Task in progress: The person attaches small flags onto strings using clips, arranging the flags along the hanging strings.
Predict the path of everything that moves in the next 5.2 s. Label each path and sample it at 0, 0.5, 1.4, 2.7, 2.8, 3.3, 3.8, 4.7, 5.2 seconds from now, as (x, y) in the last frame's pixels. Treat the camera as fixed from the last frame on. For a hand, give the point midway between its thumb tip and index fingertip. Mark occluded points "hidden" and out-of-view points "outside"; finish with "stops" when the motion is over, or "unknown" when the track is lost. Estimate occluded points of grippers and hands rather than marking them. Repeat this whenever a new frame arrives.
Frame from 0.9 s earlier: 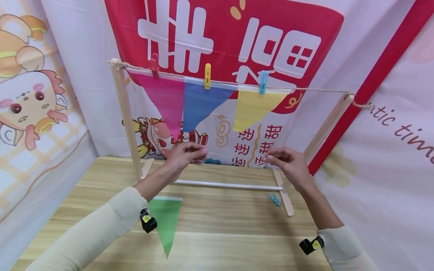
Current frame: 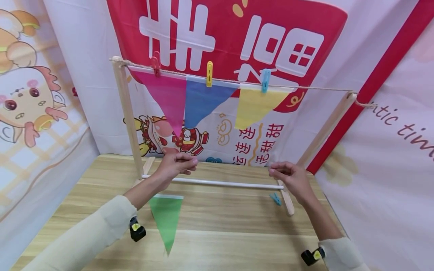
left hand: (193, 160) (190, 165) (183, 173) (170, 184) (169, 186) (163, 191) (161, 195) (159, 196) (160, 192)
right hand: (267, 168) (267, 176) (270, 186) (271, 192) (271, 192) (271, 193) (267, 197) (262, 197) (262, 193)

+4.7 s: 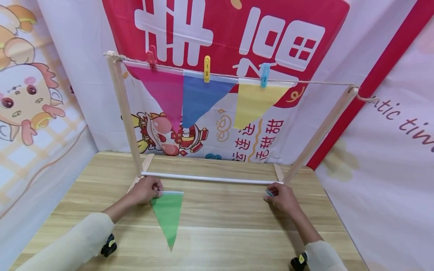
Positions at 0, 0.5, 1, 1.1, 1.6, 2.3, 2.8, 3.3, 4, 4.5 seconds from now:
green triangular flag: (168, 212) (172, 208) (176, 202) (175, 202) (172, 204) (177, 195) (182, 190) (189, 186) (198, 182) (200, 180)
teal clothespin: (271, 194) (269, 192) (271, 195) (271, 195) (270, 192) (271, 192) (271, 191) (271, 187) (270, 181) (268, 176)
left hand: (159, 193) (160, 189) (164, 185) (164, 184) (165, 184) (170, 176) (174, 171) (181, 167) (189, 163) (191, 163)
right hand: (262, 193) (262, 189) (263, 187) (262, 186) (261, 186) (262, 185) (263, 185) (264, 182) (262, 177) (260, 173)

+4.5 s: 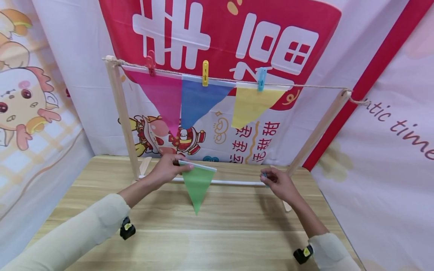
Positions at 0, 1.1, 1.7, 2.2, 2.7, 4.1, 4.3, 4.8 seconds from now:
green triangular flag: (198, 182) (208, 175) (214, 171) (220, 164) (231, 162) (251, 139) (252, 138) (253, 133)
teal clothespin: (265, 178) (268, 158) (271, 148) (278, 143) (281, 137) (290, 125) (291, 123) (294, 118)
left hand: (190, 165) (198, 158) (204, 153) (210, 147) (222, 143) (238, 119) (239, 117) (239, 111)
right hand: (257, 175) (260, 157) (263, 146) (268, 137) (272, 130) (280, 118) (283, 116) (286, 111)

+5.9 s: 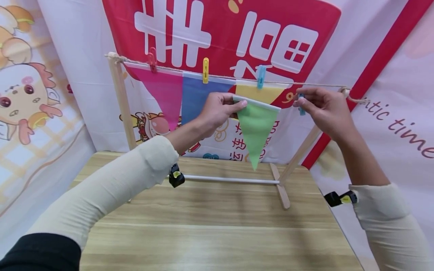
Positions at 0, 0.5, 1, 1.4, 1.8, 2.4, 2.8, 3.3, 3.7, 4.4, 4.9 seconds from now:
green triangular flag: (257, 126) (260, 122) (269, 120) (274, 117) (279, 117) (290, 115) (295, 115) (305, 113) (311, 113) (314, 110) (314, 110)
teal clothespin: (301, 105) (302, 99) (307, 92) (310, 89) (310, 86) (313, 79) (314, 77) (314, 76) (319, 75) stops
left hand: (242, 102) (245, 100) (255, 98) (259, 95) (266, 94) (274, 93) (277, 94) (287, 91) (293, 91) stops
right hand: (293, 96) (295, 90) (301, 82) (305, 78) (307, 75) (311, 66) (312, 64) (311, 64) (318, 60) stops

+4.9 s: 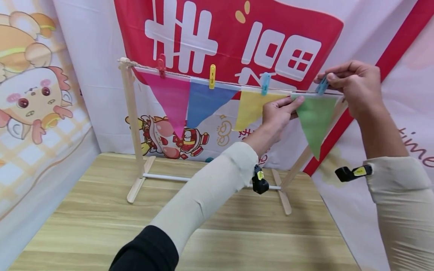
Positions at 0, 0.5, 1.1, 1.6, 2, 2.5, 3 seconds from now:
left hand: (298, 97) (299, 96) (301, 96) (301, 95) (300, 97) (298, 105) (291, 115)
right hand: (323, 68) (319, 73) (318, 75) (320, 78) (321, 78) (324, 74) (328, 72)

